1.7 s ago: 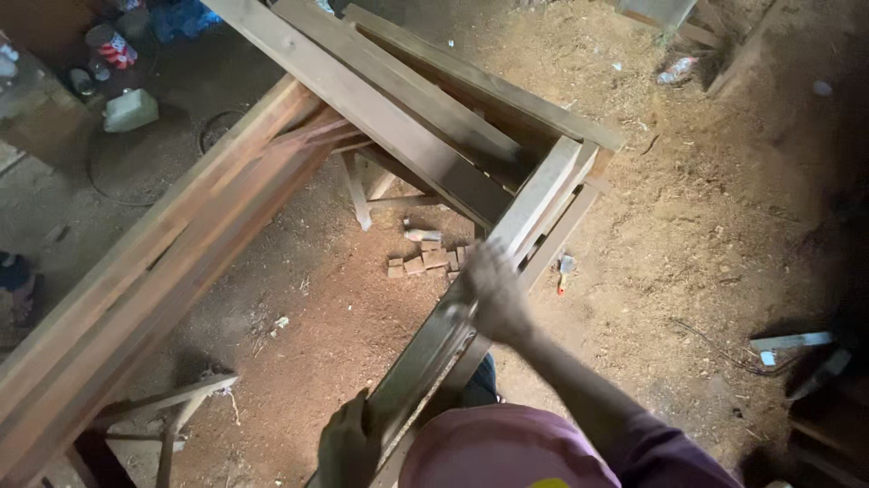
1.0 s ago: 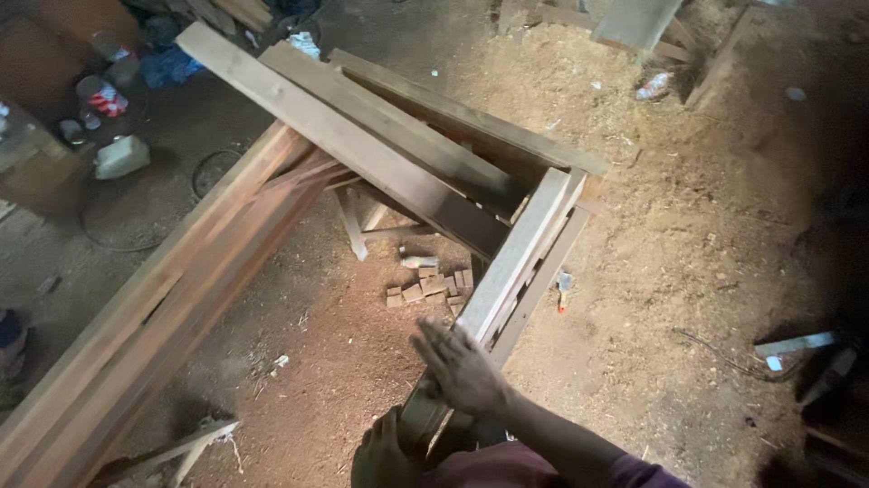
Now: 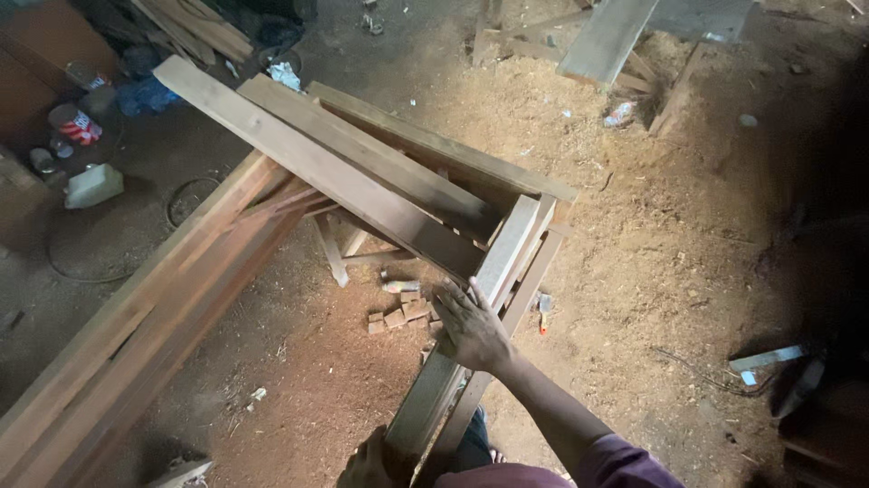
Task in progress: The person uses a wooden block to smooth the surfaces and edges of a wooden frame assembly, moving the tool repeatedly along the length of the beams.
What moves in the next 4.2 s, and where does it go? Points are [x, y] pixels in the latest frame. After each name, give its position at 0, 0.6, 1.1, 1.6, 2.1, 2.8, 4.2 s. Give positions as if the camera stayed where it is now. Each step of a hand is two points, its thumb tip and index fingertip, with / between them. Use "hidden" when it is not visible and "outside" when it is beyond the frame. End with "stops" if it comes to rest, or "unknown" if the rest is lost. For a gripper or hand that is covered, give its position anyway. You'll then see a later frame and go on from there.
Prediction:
small sanding block: [462, 314] [425, 390] [450, 346] [453, 330] [464, 308] [426, 375] [470, 311]
long pale wooden beam: [445, 369] [460, 342] [444, 370] [435, 391] [421, 406] [394, 451] [426, 395]
left hand: [408, 458]/[377, 422] [414, 442]/[383, 412] [426, 444]/[389, 403] [428, 451]/[385, 404] [417, 440]/[391, 405] stops
right hand: [423, 355]/[425, 312] [420, 391]/[407, 356] [427, 358]/[417, 341] [424, 369]/[418, 330] [451, 304]/[455, 288] [417, 395]/[413, 348] [432, 357]/[436, 330]

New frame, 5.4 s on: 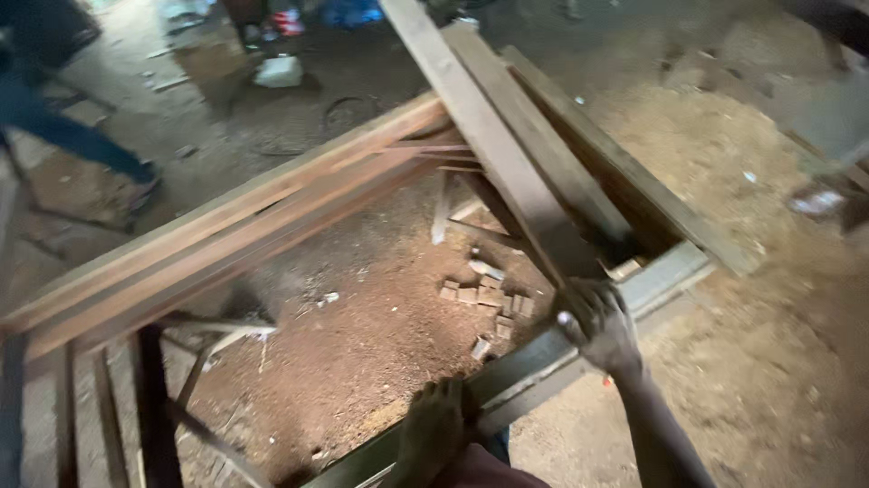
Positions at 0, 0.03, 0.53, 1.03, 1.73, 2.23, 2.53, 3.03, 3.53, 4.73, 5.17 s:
small sanding block: [591, 309] [587, 309] [563, 315] [568, 338] [567, 357] [587, 340] [599, 330] [605, 330] [622, 325] [560, 365] [562, 352]
long pale wooden beam: [489, 388] [486, 386] [448, 399] [489, 386] [560, 382] [546, 352] [486, 404] [490, 398] [493, 395] [485, 400] [483, 395]
left hand: [467, 407]/[458, 377] [465, 405]/[458, 375] [480, 396]/[458, 368] [484, 413]/[459, 370] [599, 469]/[596, 379] [454, 415]/[442, 374] [451, 443]/[439, 396] [469, 436]/[444, 387] [460, 426]/[444, 378] [474, 432]/[452, 382] [467, 432]/[449, 378]
right hand: [553, 321]/[557, 301] [551, 321]/[558, 296] [519, 342]/[524, 317] [517, 364]/[523, 327] [541, 365]/[551, 351] [502, 387]/[508, 370] [549, 351]/[561, 336] [541, 365]/[557, 342] [562, 345]/[585, 324] [524, 385]/[533, 332] [556, 355]/[560, 320]

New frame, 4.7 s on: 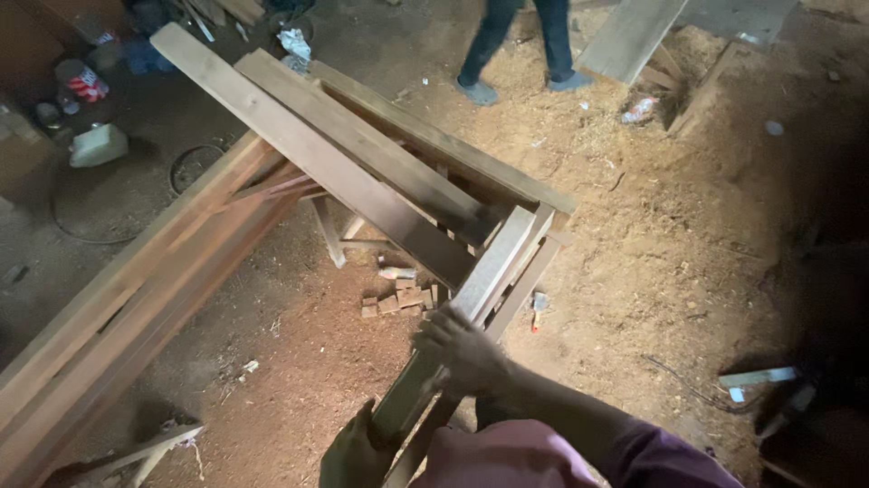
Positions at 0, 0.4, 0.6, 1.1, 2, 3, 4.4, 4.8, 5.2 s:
small sanding block: [448, 342] [450, 328] [487, 268] [497, 267] [479, 284] [484, 285] [507, 249] [482, 271] [506, 237]
long pale wooden beam: [405, 400] [405, 396] [411, 388] [416, 385] [428, 371] [424, 374] [415, 379] [410, 377] [407, 381]
left hand: [402, 435]/[370, 398] [400, 437]/[369, 395] [399, 437]/[368, 397] [400, 439]/[368, 397] [440, 387]/[399, 349] [459, 351]/[420, 312] [469, 332]/[438, 302] [464, 324]/[438, 296] [456, 331]/[437, 296]
right hand: [423, 374]/[416, 323] [445, 333]/[439, 300] [449, 310]/[452, 255] [453, 319]/[456, 280] [450, 328]/[444, 283] [478, 309]/[475, 268] [494, 298]/[492, 265] [489, 306]/[481, 277] [495, 286]/[497, 234]

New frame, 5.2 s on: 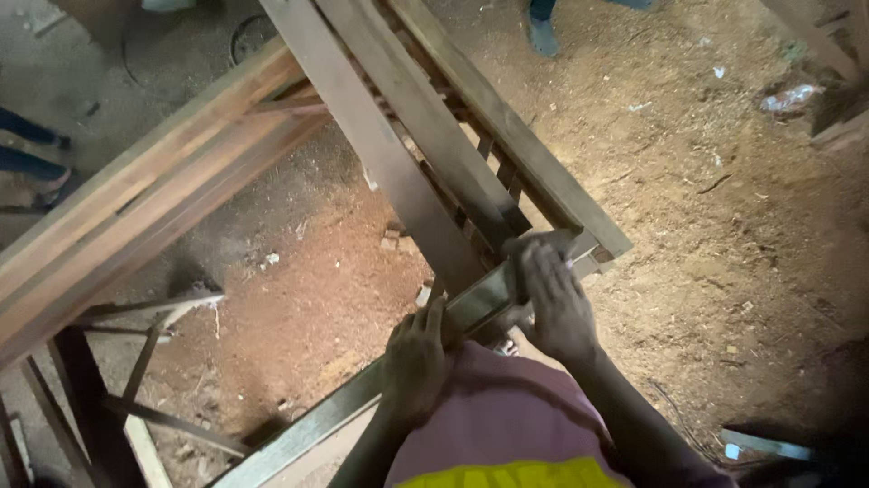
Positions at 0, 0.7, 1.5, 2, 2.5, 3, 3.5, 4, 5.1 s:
small sanding block: [538, 260] [467, 323] [517, 253] [461, 295] [471, 281] [555, 229] [517, 256] [474, 279] [513, 264]
long pale wooden beam: [373, 382] [363, 387] [344, 398] [335, 405] [332, 414] [331, 412] [287, 452] [308, 427] [307, 429]
left hand: [444, 343]/[436, 298] [451, 340]/[432, 299] [456, 337]/[436, 291] [456, 326]/[434, 291] [403, 376]/[366, 343] [408, 364]/[387, 342] [358, 420]/[318, 367] [355, 408]/[326, 387] [354, 416]/[324, 393]
right hand: [504, 309]/[526, 257] [473, 372]/[468, 316] [498, 272]/[493, 250] [448, 309]/[451, 281] [453, 293]/[459, 275] [506, 234]/[513, 219] [475, 265]/[479, 249] [447, 277]/[445, 259] [471, 272]/[469, 246]

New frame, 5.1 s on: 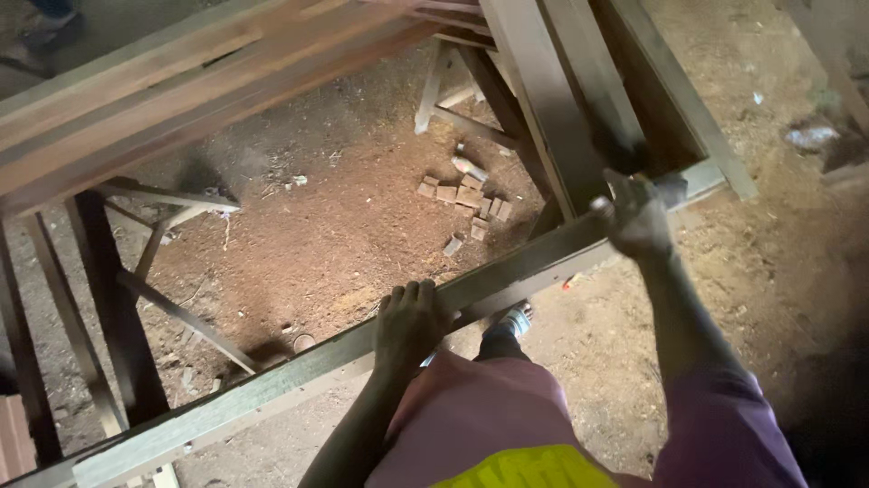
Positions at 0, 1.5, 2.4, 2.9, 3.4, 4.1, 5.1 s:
small sanding block: [638, 201] [508, 264] [458, 287] [452, 283] [464, 276] [546, 218] [397, 262]
long pale wooden beam: [407, 320] [414, 318] [409, 314] [386, 325] [417, 296] [435, 271] [398, 273]
left hand: [458, 314]/[428, 289] [452, 307]/[425, 281] [436, 312]/[412, 292] [442, 296]/[415, 281] [441, 291]/[412, 272] [441, 288]/[405, 260] [393, 298]/[343, 238]
right hand: [589, 203]/[593, 178] [488, 272]/[498, 230] [440, 297]/[447, 249] [416, 305]/[429, 250] [439, 287]/[449, 238] [496, 223]/[513, 185] [369, 258]/[360, 223]

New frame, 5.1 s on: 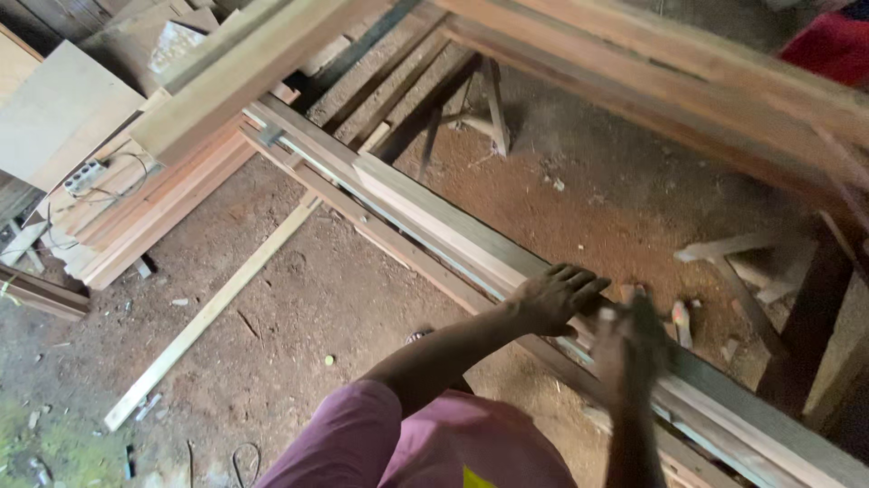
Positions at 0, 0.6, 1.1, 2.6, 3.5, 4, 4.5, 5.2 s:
small sanding block: [630, 332] [557, 276] [531, 267] [608, 318] [519, 275] [459, 246] [461, 251] [443, 222]
long pale wooden beam: [618, 339] [576, 307] [568, 307] [570, 308] [561, 313] [567, 329] [578, 339] [549, 311]
left hand: [587, 345]/[620, 273] [518, 240]/[495, 234] [515, 238]/[482, 243] [473, 208]/[449, 227] [471, 199]/[450, 219] [459, 202]/[445, 207] [451, 199]/[437, 217] [461, 208]/[471, 194]
right hand: [616, 305]/[645, 281] [543, 255]/[562, 261] [515, 248]/[535, 261] [587, 279]/[604, 295] [497, 249]/[529, 249] [429, 228]/[465, 217] [438, 235]/[481, 219] [445, 188]/[456, 192]

